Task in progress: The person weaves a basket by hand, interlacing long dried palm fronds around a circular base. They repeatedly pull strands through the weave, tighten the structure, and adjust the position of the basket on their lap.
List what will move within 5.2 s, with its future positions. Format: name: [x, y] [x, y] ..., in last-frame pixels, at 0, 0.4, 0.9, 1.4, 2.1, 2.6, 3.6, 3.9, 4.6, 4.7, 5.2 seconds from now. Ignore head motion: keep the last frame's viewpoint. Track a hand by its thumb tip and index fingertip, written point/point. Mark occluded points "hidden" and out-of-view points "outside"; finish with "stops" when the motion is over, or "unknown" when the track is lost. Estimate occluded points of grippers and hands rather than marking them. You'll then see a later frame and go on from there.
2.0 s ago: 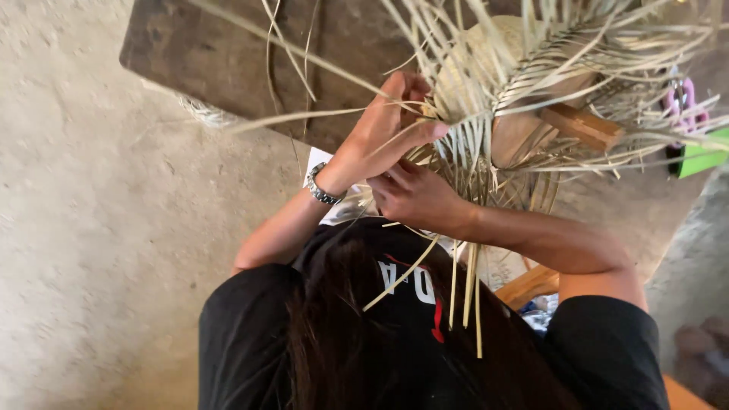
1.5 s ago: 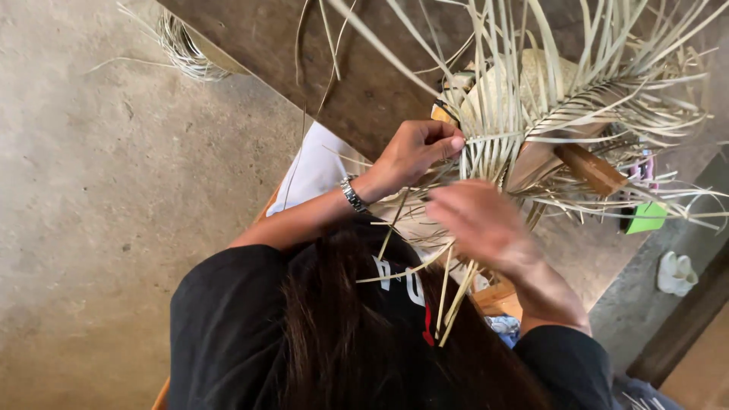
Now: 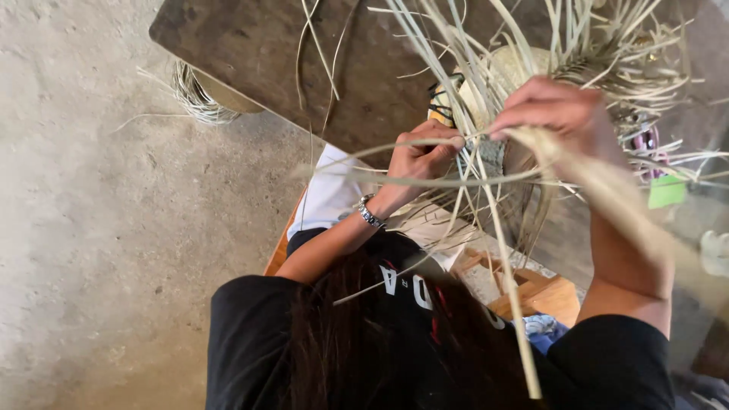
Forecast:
partly woven palm basket on a wooden mold: [515, 108] [521, 103] [520, 110] [518, 108] [524, 107] [522, 105] [515, 103] [526, 106] [527, 127] [531, 128] [517, 125]
left hand: [460, 145]/[465, 145] [464, 150]/[470, 142] [465, 144]/[466, 143] [463, 147]/[466, 147] [466, 150]/[470, 144] [463, 143]/[464, 147] [462, 143]/[464, 149] [473, 143]/[469, 150] [462, 152]/[451, 162] [473, 150]/[453, 166] [412, 131]/[423, 139]
right hand: [494, 131]/[494, 130] [477, 123]/[461, 126] [471, 156]/[470, 159] [473, 149]/[469, 155] [464, 143]/[467, 136] [450, 129]/[468, 129] [458, 119]/[461, 120] [464, 127]/[472, 118] [480, 126]/[492, 144] [489, 129]/[498, 146] [479, 128]/[489, 140]

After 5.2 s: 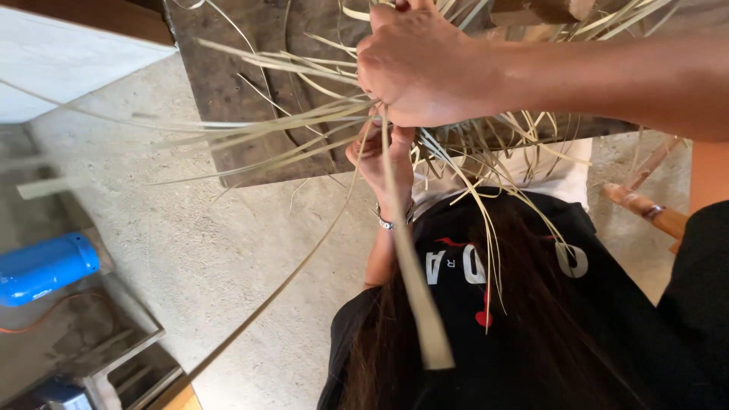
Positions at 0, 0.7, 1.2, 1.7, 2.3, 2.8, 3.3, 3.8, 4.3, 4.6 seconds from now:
left hand: [367, 134]/[385, 129] [376, 128]/[369, 125] [388, 113]/[388, 115] [382, 109]/[388, 107] [387, 109]/[395, 100] [386, 92]/[397, 98] [395, 93]/[402, 93] [390, 89]/[397, 82] [403, 88]/[403, 90] [406, 89]/[408, 89]
right hand: [397, 100]/[412, 104] [380, 120]/[379, 110] [364, 116]/[387, 102] [379, 106]/[378, 98] [361, 103]/[379, 76] [412, 101]/[412, 104] [376, 97]/[385, 73] [414, 80]/[410, 100] [381, 74]/[396, 63] [384, 65]/[405, 75]

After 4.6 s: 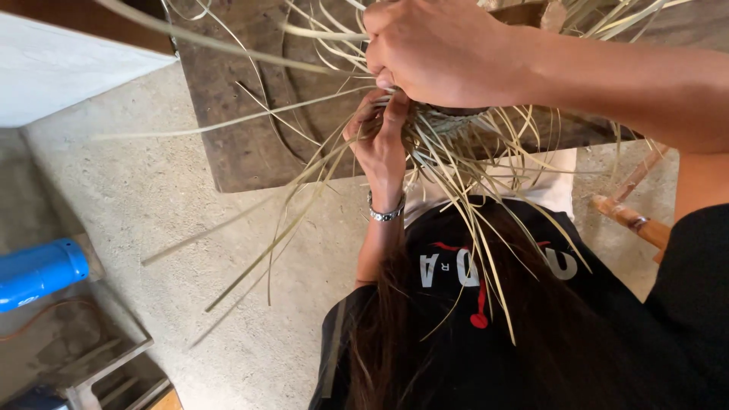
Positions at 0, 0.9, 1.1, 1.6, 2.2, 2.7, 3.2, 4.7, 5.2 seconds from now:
left hand: [402, 95]/[404, 96] [385, 93]/[389, 91] [393, 95]/[395, 94] [400, 88]/[400, 86] [410, 92]/[405, 86] [398, 81]/[402, 93] [408, 86]/[403, 84] [383, 81]/[392, 72] [400, 81]/[400, 89]
right hand: [381, 72]/[401, 82] [407, 87]/[406, 92] [365, 98]/[401, 82] [391, 63]/[429, 71] [388, 62]/[403, 66] [475, 98]/[462, 131] [434, 86]/[471, 71] [405, 79]/[404, 88] [387, 200]/[391, 200]

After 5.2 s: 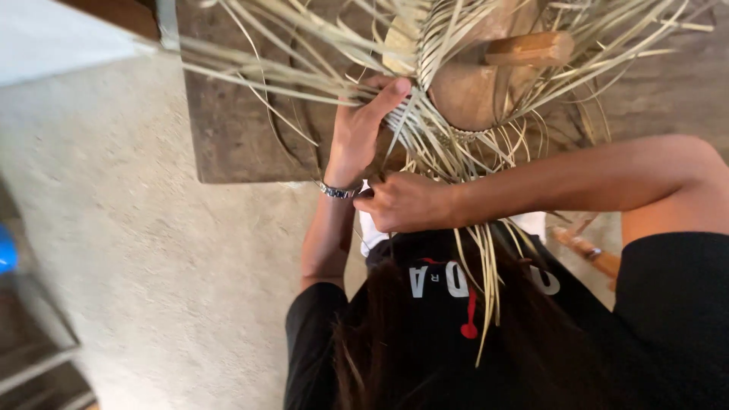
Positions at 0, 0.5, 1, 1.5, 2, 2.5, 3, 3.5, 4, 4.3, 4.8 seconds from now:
partly woven palm basket on a wooden mold: [456, 63] [438, 68] [406, 82] [399, 92] [421, 69] [422, 74] [423, 72] [413, 85] [404, 86] [409, 84] [412, 82]
left hand: [412, 85]/[409, 94] [399, 132]/[399, 138] [381, 143]/[397, 140] [384, 146]/[397, 140] [385, 145]/[399, 141] [385, 145]/[397, 141] [384, 148]/[393, 150] [385, 143]/[385, 148] [396, 149]/[401, 144] [393, 149]/[398, 140] [394, 137]/[399, 137]
right hand: [379, 202]/[382, 203] [386, 202]/[391, 198] [463, 132]/[469, 72] [363, 132]/[365, 130] [414, 111]/[406, 116] [397, 119]/[377, 137] [388, 143]/[391, 144] [420, 144]/[423, 148] [369, 120]/[379, 123] [391, 139]/[397, 125] [403, 137]/[411, 134]

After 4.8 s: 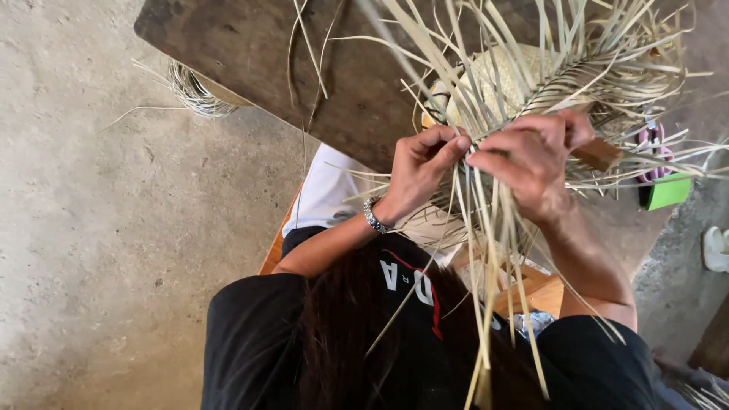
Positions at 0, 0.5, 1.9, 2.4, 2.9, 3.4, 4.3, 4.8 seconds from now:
partly woven palm basket on a wooden mold: [518, 108] [528, 105] [524, 124] [542, 124] [528, 110] [523, 113] [520, 102] [522, 106]
left hand: [464, 143]/[466, 146] [467, 143]/[471, 137] [467, 142]/[460, 145] [471, 138]/[455, 156] [477, 139]/[460, 158] [464, 152]/[443, 170] [476, 148]/[468, 163] [470, 146]/[464, 161]
right hand: [470, 148]/[475, 149] [471, 134]/[472, 122] [458, 128]/[473, 126] [478, 132]/[502, 88] [477, 159]/[476, 156] [490, 161]/[491, 160] [475, 145]/[488, 153] [468, 146]/[485, 169]

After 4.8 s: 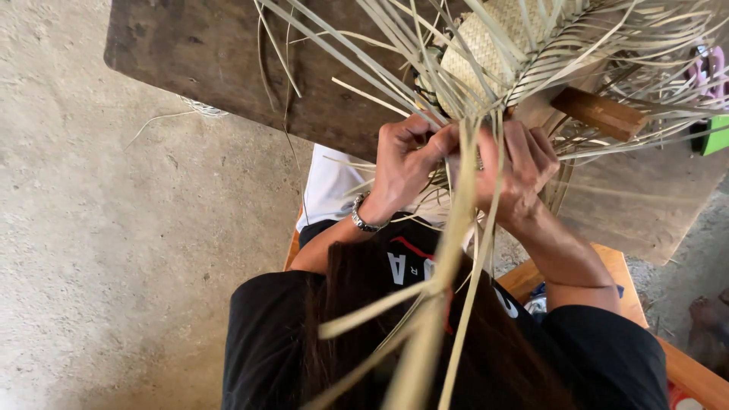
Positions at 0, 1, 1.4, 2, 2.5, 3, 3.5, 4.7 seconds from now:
partly woven palm basket on a wooden mold: [513, 77] [531, 82] [532, 84] [513, 87] [500, 87] [507, 80] [518, 80] [534, 93]
left hand: [457, 133]/[453, 150] [459, 138]/[458, 136] [462, 134]/[466, 116] [460, 134]/[458, 134] [461, 120]/[460, 140] [460, 127]/[471, 125] [474, 122]/[463, 131] [485, 114]/[482, 111]
right hand: [456, 133]/[480, 153] [461, 130]/[458, 98] [456, 127]/[454, 97] [471, 96]/[466, 100] [492, 121]/[481, 133] [473, 102]/[486, 90] [474, 81]/[478, 81] [476, 98]/[485, 97]

